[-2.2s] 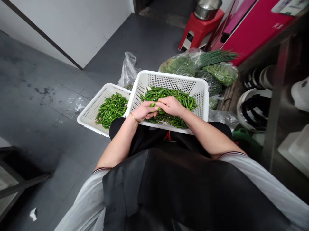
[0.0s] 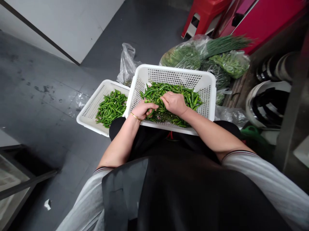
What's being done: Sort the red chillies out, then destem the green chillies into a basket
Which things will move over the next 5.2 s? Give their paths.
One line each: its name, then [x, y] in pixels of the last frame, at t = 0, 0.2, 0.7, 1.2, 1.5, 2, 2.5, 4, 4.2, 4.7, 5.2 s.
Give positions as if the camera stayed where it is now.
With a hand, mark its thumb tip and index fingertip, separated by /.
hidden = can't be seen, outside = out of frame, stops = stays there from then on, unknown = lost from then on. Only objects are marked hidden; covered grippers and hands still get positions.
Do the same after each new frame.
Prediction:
bunch of green chillies: [150, 107] [139, 102] [148, 102] [147, 103] [151, 103] [143, 102] [147, 104] [144, 100] [132, 99] [137, 100] [135, 100]
left hand: [159, 107]/[154, 109] [148, 106]/[148, 104] [158, 107]/[154, 103] [158, 109]/[154, 106] [162, 110]/[158, 106] [153, 105]/[151, 102] [159, 106]/[152, 105] [153, 96]/[150, 96] [142, 96]/[139, 92] [147, 102]/[142, 98] [145, 106]/[140, 102]
right hand: [161, 98]/[163, 102] [152, 120]/[156, 119] [162, 100]/[162, 104] [163, 111]/[165, 111] [159, 103]/[160, 108] [166, 116]/[167, 117] [158, 111]/[161, 112] [154, 98]/[153, 106] [151, 113]/[154, 112] [143, 96]/[144, 98] [152, 110]/[154, 111]

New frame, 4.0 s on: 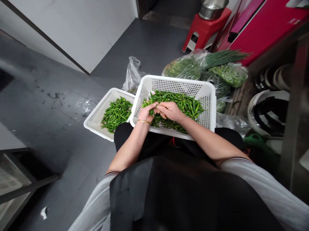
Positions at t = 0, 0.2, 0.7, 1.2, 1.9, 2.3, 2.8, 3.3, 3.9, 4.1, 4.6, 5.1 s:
bunch of green chillies: [149, 106] [138, 104] [143, 106] [140, 106] [131, 107] [130, 104] [134, 108] [119, 104] hidden hidden hidden hidden
bunch of green chillies: hidden hidden hidden hidden hidden hidden hidden hidden [150, 112] [140, 107] [144, 109] [138, 111]
left hand: [157, 102]/[154, 102] [147, 102]/[145, 99] [152, 108]/[147, 104] [149, 112]/[145, 108] [141, 108]/[138, 103] [141, 107]/[135, 103] [145, 111]/[138, 107] [130, 105]/[122, 103] [158, 117]/[155, 115] [144, 110]/[144, 108] [149, 110]/[146, 111] [140, 103]/[139, 108]
right hand: [158, 104]/[157, 112] [155, 118]/[157, 117] [148, 102]/[149, 104] [156, 116]/[157, 116] [151, 117]/[153, 115] [145, 108]/[145, 110] [145, 104]/[145, 111] [151, 115]/[150, 117] [153, 109]/[156, 113] [158, 118]/[158, 117] [150, 113]/[150, 112] [151, 118]/[154, 120]

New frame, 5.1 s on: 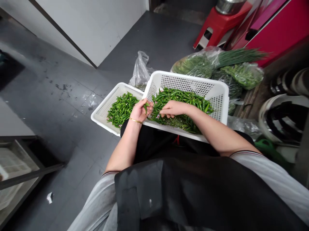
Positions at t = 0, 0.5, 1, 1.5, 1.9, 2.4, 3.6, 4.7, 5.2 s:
bunch of green chillies: [146, 107] [155, 107] [144, 112] [152, 107] [161, 108] [146, 106] [151, 106] [139, 105] [149, 102]
left hand: [149, 98]/[147, 103] [162, 110]/[158, 107] [147, 107]/[147, 106] [159, 103]/[154, 106] [171, 112]/[167, 108] [156, 103]/[151, 107] [161, 110]/[155, 109] [150, 108]/[147, 109] [158, 105]/[154, 104]
right hand: [158, 115]/[161, 117] [160, 107]/[160, 107] [156, 110]/[159, 110] [156, 107]/[160, 113] [162, 115]/[169, 118] [166, 120]/[170, 123] [156, 104]/[157, 108] [153, 109]/[156, 109] [154, 97]/[157, 99]

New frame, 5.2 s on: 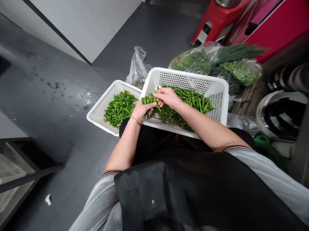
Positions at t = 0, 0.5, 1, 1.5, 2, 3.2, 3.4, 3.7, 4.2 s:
bunch of green chillies: [148, 101] [136, 109] [158, 101] [157, 106] [146, 103] [156, 103] [159, 105] [155, 105] [112, 109]
left hand: [158, 104]/[154, 103] [139, 107]/[141, 105] [170, 106]/[164, 103] [166, 111]/[164, 108] [153, 108]/[152, 104] [168, 108]/[165, 103] [170, 109]/[166, 103] [168, 108]/[164, 103] [117, 111]/[110, 104]
right hand: [154, 95]/[156, 97] [152, 110]/[151, 110] [165, 95]/[167, 96] [163, 103]/[166, 106] [159, 113]/[160, 113] [164, 102]/[164, 104] [168, 105]/[168, 101] [168, 114]/[171, 119] [184, 114]/[182, 112]

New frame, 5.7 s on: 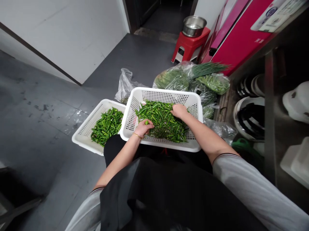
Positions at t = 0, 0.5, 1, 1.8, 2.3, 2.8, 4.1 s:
bunch of green chillies: [147, 123] [155, 126] [156, 122] [156, 126] [146, 130] [154, 123] [149, 121]
left hand: [156, 125]/[151, 125] [161, 121]/[159, 124] [166, 126]/[162, 126] [165, 130]/[162, 127] [155, 125]/[151, 126] [162, 126]/[158, 124] [158, 122]/[154, 121]
right hand: [168, 108]/[171, 109] [165, 117]/[166, 116] [160, 120]/[161, 122] [158, 123]/[157, 124] [167, 121]/[167, 118] [159, 119]/[160, 121] [152, 117]/[156, 119]

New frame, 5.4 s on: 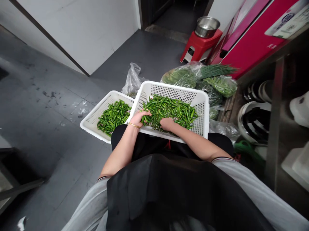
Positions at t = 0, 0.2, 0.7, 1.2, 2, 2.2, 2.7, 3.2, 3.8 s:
bunch of green chillies: [145, 119] [150, 117] [150, 120] [112, 109] hidden hidden hidden hidden hidden
bunch of green chillies: hidden hidden hidden hidden [159, 129] [149, 120] [159, 123] [150, 118] [152, 120]
left hand: [150, 113]/[149, 112] [156, 115]/[154, 114] [151, 111]/[150, 111] [124, 107]/[123, 106] [163, 125]/[162, 127] [155, 116]/[152, 117] [163, 114]/[159, 118] [155, 113]/[156, 113] [159, 112]/[157, 115]
right hand: [161, 126]/[163, 124] [161, 122]/[164, 121] [157, 123]/[159, 127] [161, 112]/[165, 113] [164, 120]/[167, 121] [163, 113]/[164, 111] [164, 129]/[165, 130] [165, 110]/[166, 115] [163, 115]/[166, 118]

